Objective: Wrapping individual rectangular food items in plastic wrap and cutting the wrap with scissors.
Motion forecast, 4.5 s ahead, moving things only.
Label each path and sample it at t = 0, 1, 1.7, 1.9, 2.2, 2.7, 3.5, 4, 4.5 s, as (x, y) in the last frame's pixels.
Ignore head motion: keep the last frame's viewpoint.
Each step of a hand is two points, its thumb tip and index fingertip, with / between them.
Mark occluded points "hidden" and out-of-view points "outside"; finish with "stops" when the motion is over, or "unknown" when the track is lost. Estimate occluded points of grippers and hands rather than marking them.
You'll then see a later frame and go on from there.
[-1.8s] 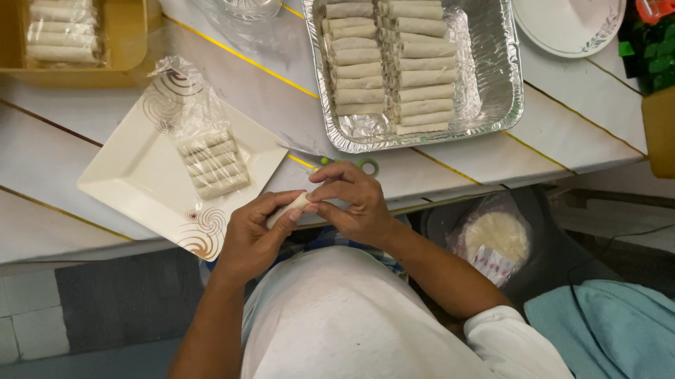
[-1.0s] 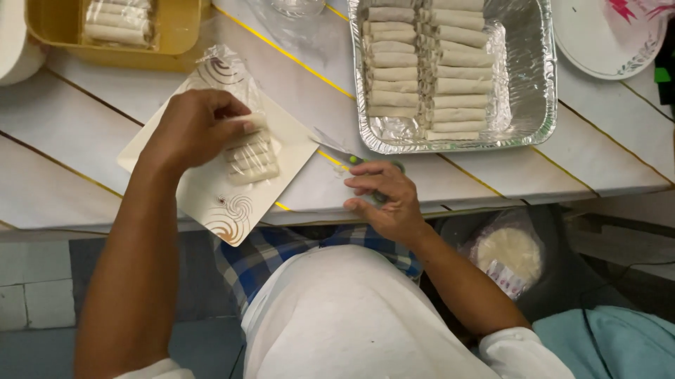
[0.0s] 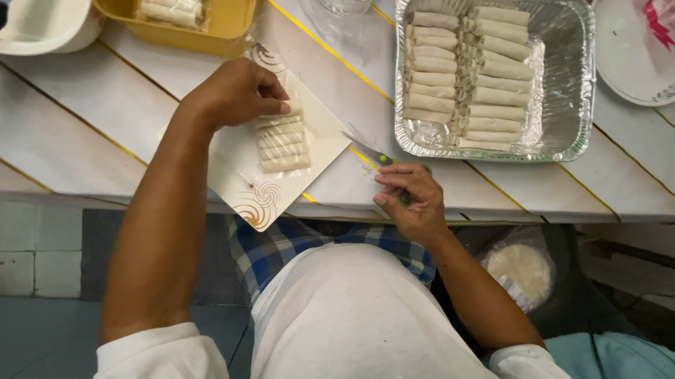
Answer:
white spring roll: (282, 108) (282, 108) (313, 185) (320, 189) stops
left hand: (287, 111)/(282, 105) (283, 111)/(285, 100) (320, 193)/(319, 173) (325, 196)/(324, 176) (333, 199)/(334, 181) (334, 200)/(336, 185) (336, 205)/(338, 182) (336, 199)/(338, 176) (334, 197)/(335, 178)
right hand: (377, 198)/(380, 180) (378, 190)/(385, 172) (347, 200)/(352, 184) (344, 201)/(345, 187) (344, 198)/(346, 188) (346, 197)/(345, 195) (350, 195)/(348, 192) (354, 196)/(356, 186) (359, 199)/(361, 183)

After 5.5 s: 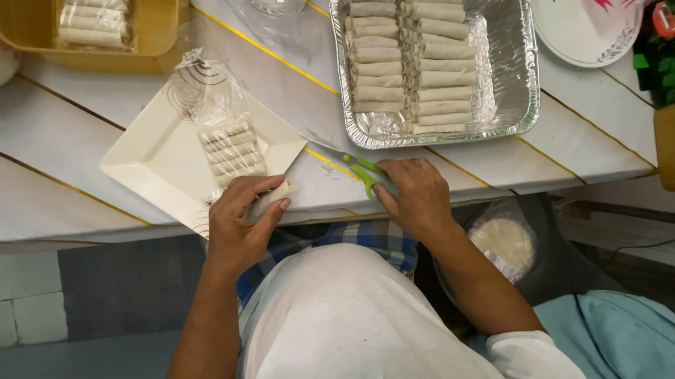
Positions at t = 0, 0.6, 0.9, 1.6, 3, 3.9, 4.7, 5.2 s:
white spring roll: (271, 197) (276, 196) (279, 190) (284, 188) (290, 193) (297, 192) stops
green-handled scissors: (347, 159) (371, 169) (376, 183) (330, 215) stops
left hand: (286, 199)/(280, 179) (290, 199)/(284, 179) (293, 191)/(287, 172) (300, 190)/(294, 175) (306, 194)/(302, 178) (311, 196)/(309, 180) stops
right hand: (378, 185)/(378, 167) (400, 197)/(398, 171) (384, 224)/(383, 190) (341, 267)/(331, 231) (343, 262)/(333, 230) stops

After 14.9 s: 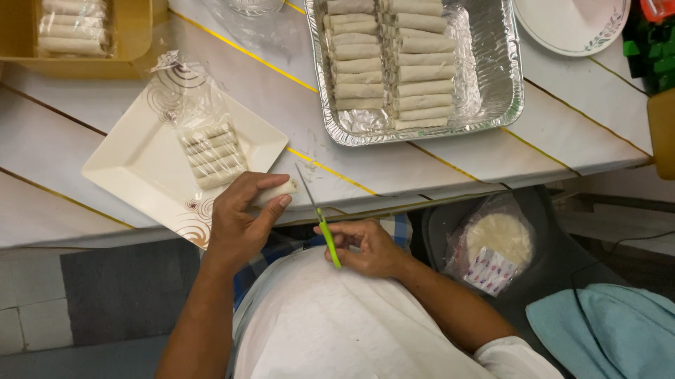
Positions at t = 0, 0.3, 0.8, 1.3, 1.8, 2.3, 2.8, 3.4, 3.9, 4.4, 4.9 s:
green-handled scissors: (319, 213) (326, 210) (318, 218) (314, 216) (315, 218) (314, 216) (316, 217) (321, 213) (331, 199) (333, 191) (331, 193)
left hand: (286, 196)/(284, 178) (283, 194)/(285, 178) (285, 194)/(285, 178) (286, 195)/(287, 180) (286, 196)/(286, 180) (287, 197)/(285, 182) (285, 197)/(288, 182) (283, 196)/(285, 180) (273, 191)/(281, 168) (266, 190)/(277, 169) (262, 183)/(271, 163)
right hand: (325, 256)/(315, 231) (333, 252)/(323, 224) (330, 263)/(315, 236) (326, 265)/(313, 237) (328, 267)/(313, 238) (324, 264)/(311, 237) (326, 262)/(315, 236) (329, 259)/(317, 232) (336, 250)/(331, 216) (343, 239)/(339, 202) (338, 242)/(335, 207)

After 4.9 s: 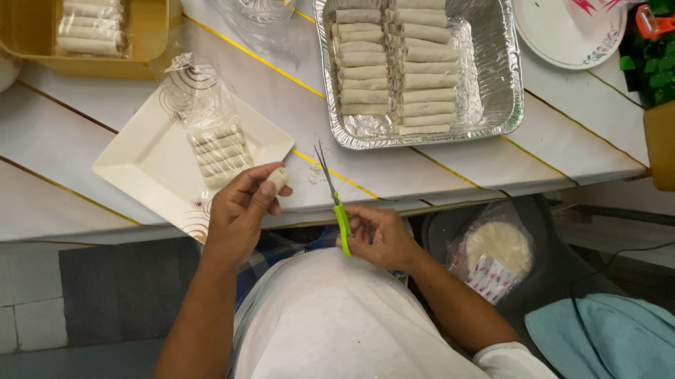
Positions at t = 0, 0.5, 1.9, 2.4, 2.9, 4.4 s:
green-handled scissors: (335, 196) (340, 189) (340, 194) (335, 200) (326, 207) (307, 215)
left hand: (271, 182)/(280, 164) (262, 173)/(265, 159) (265, 186)/(278, 179) (276, 189)/(264, 167) (278, 183)/(270, 173) (280, 190)/(270, 180)
right hand: (341, 244)/(339, 210) (348, 234)/(347, 201) (351, 242)/(343, 209) (343, 249)/(337, 217) (337, 254)/(323, 230) (318, 265)/(308, 236)

